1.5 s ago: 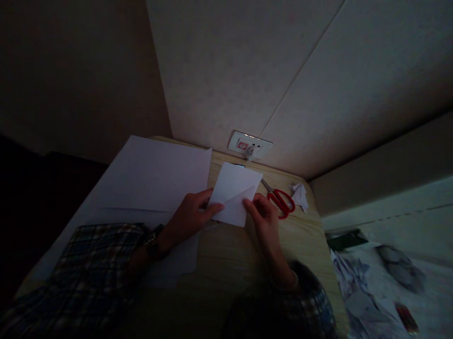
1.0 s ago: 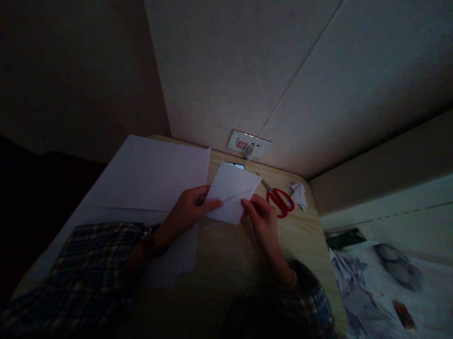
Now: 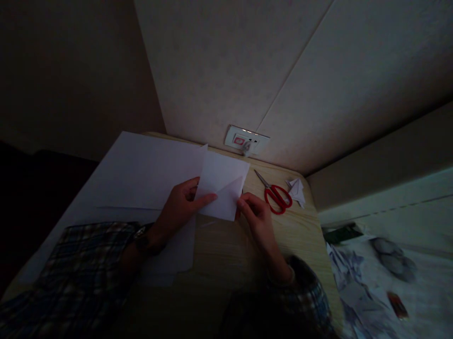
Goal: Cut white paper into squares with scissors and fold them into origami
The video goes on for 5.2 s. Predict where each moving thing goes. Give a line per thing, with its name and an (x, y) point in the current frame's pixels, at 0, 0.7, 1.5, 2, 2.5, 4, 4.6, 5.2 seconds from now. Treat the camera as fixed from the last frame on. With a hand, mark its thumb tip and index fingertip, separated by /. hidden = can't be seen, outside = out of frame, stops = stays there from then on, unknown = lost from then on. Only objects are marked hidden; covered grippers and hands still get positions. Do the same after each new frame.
white paper with diagonal crease: (222, 186) (228, 176) (209, 165) (193, 155) (189, 151) (199, 158) stops
red-handled scissors: (273, 192) (273, 192) (270, 189) (259, 190) (233, 205) stops
left hand: (222, 195)/(216, 187) (219, 195)/(213, 187) (210, 188)/(205, 193) (200, 180)/(194, 184) (198, 179)/(184, 170) (204, 183)/(193, 176) stops
right hand: (236, 199)/(236, 212) (236, 200)/(239, 220) (271, 197)/(274, 195) (250, 203)/(255, 196) (237, 216)/(224, 219) (227, 211)/(228, 221) (226, 212)/(229, 222) (223, 212)/(230, 221)

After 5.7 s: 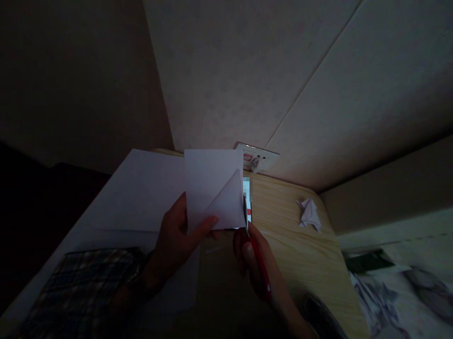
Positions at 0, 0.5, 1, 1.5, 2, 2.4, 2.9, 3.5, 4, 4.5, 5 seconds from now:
white paper with diagonal crease: (214, 188) (215, 189) (216, 190) (219, 194) (224, 200) (224, 201) (229, 206) (226, 205) (234, 212) (234, 210) (237, 216)
red-handled scissors: (250, 241) (250, 241) (251, 240) (253, 242) (258, 241) (258, 241) (262, 240) (260, 240) (269, 238) (268, 238) (273, 233)
left hand: (217, 215)/(206, 207) (217, 216)/(207, 209) (220, 217)/(209, 210) (222, 220)/(211, 212) (224, 226)/(216, 218) (225, 226)/(217, 217) (229, 230)/(223, 220) (228, 229)/(221, 220) (233, 237)/(228, 226) (235, 238)/(229, 225) (236, 242)/(230, 229)
right hand: (241, 240)/(239, 248) (237, 242)/(242, 249) (237, 242)/(242, 249) (237, 240)/(242, 249) (244, 236)/(243, 244) (243, 234)/(245, 245) (248, 236)/(246, 243) (247, 232)/(248, 243) (251, 228)/(249, 236) (254, 230)/(246, 234) (256, 228)/(253, 235)

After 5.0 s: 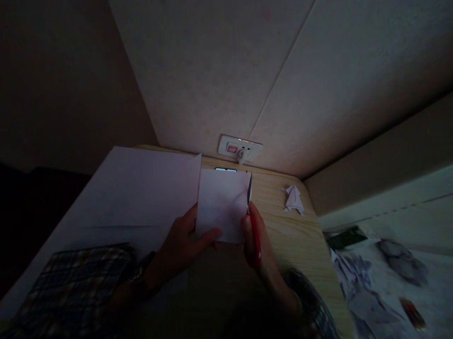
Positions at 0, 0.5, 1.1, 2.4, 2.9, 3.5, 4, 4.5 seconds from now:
white paper with diagonal crease: (223, 204) (227, 204) (229, 208) (223, 202) (226, 197) (236, 190) (231, 195) (235, 192)
red-handled scissors: (252, 215) (254, 216) (266, 205) stops
left hand: (222, 228)/(217, 216) (224, 230)/(220, 217) (221, 226)/(218, 210) (212, 207)/(204, 196) (216, 211)/(213, 207) (213, 211)/(209, 196) (216, 212)/(214, 200) (209, 202)/(202, 200)
right hand: (239, 213)/(239, 220) (242, 212)/(242, 223) (260, 196)/(258, 214) (233, 207)/(235, 227) (238, 205)/(234, 226) (244, 203)/(238, 218) (237, 207)/(235, 224) (237, 207)/(235, 224)

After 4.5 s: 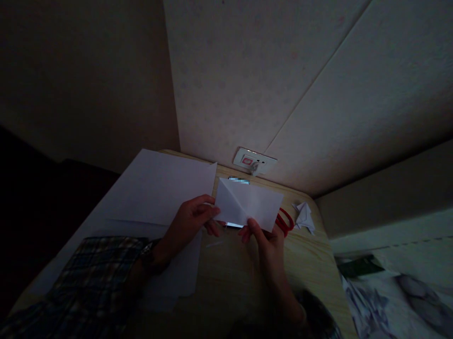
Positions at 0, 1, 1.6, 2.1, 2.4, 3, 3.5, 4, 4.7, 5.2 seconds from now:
white paper with diagonal crease: (248, 203) (237, 210) (230, 213) (236, 210) (232, 202) (234, 203) (232, 204) (232, 205) (210, 184) (206, 181)
red-handled scissors: (283, 218) (283, 218) (283, 218) (283, 218) (283, 218) (283, 218) (283, 218) (283, 218) (271, 213) (270, 207)
left hand: (224, 210)/(216, 207) (221, 209)/(221, 202) (209, 198)/(204, 203) (225, 216)/(217, 213) (224, 213)/(216, 213) (226, 218)/(218, 217) (226, 220)/(221, 227) (227, 221)/(223, 226) (210, 200)/(208, 208) (208, 197)/(206, 206)
right hand: (248, 218)/(245, 235) (241, 222)/(238, 242) (235, 226)/(234, 247) (240, 222)/(238, 243) (241, 221)/(237, 235) (238, 225)/(237, 240) (237, 228)/(234, 241) (237, 226)/(235, 242) (277, 222)/(277, 216) (266, 218)/(267, 214)

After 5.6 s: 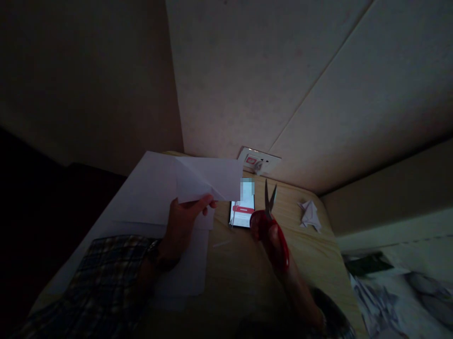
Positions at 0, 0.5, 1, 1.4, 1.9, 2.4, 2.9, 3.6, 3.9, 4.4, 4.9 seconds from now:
white paper with diagonal crease: (209, 179) (214, 182) (220, 190) (222, 192) (222, 192) (222, 191) (222, 192) (222, 191) (222, 192) (225, 195) (226, 196)
red-handled scissors: (269, 224) (243, 236) (241, 238) (242, 238) (242, 238) (240, 237) (241, 237) (241, 235) (242, 235) (245, 234) (245, 233)
left hand: (213, 196)/(210, 203) (217, 200)/(215, 205) (224, 208)/(222, 214) (225, 209)/(224, 215) (226, 209)/(224, 216) (224, 210)/(224, 216) (225, 209)/(224, 215) (226, 208)/(226, 213) (227, 209)/(226, 214) (230, 213)/(229, 219) (230, 214)/(230, 219)
right hand: (270, 224)/(257, 233) (237, 237)/(235, 241) (233, 238)/(230, 242) (234, 236)/(230, 241) (234, 236)/(231, 241) (232, 237)/(230, 242) (234, 237)/(233, 244) (234, 238)/(231, 245) (233, 236)/(233, 244) (236, 234)/(238, 243) (236, 233)/(238, 245)

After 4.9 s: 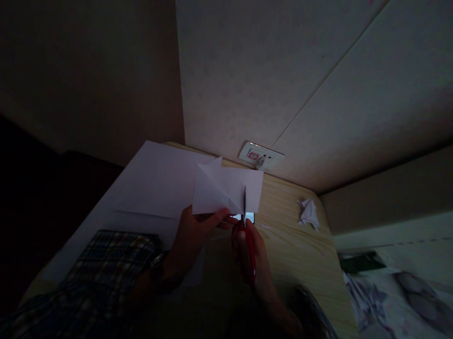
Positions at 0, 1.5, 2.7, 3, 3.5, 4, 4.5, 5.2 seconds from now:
white paper with diagonal crease: (227, 190) (229, 195) (226, 198) (226, 199) (226, 199) (228, 200) (216, 184) (206, 173)
red-handled scissors: (246, 229) (248, 228) (252, 230) (252, 230) (254, 230) (255, 228) (279, 208) (270, 198)
small white paper strip: hidden hidden (261, 201) (260, 189) (260, 189) (262, 192) (240, 237) (240, 237)
left hand: (230, 209)/(230, 214) (236, 215)/(232, 217) (235, 218)/(231, 218) (236, 219)/(230, 219) (236, 219)/(231, 220) (237, 221)/(233, 222) (226, 204)/(225, 210) (213, 188)/(212, 190)
right hand: (236, 228)/(237, 240) (235, 229)/(234, 235) (239, 224)/(235, 234) (241, 225)/(235, 234) (242, 225)/(238, 231) (244, 225)/(241, 232) (270, 206)/(273, 215) (262, 212)/(259, 211)

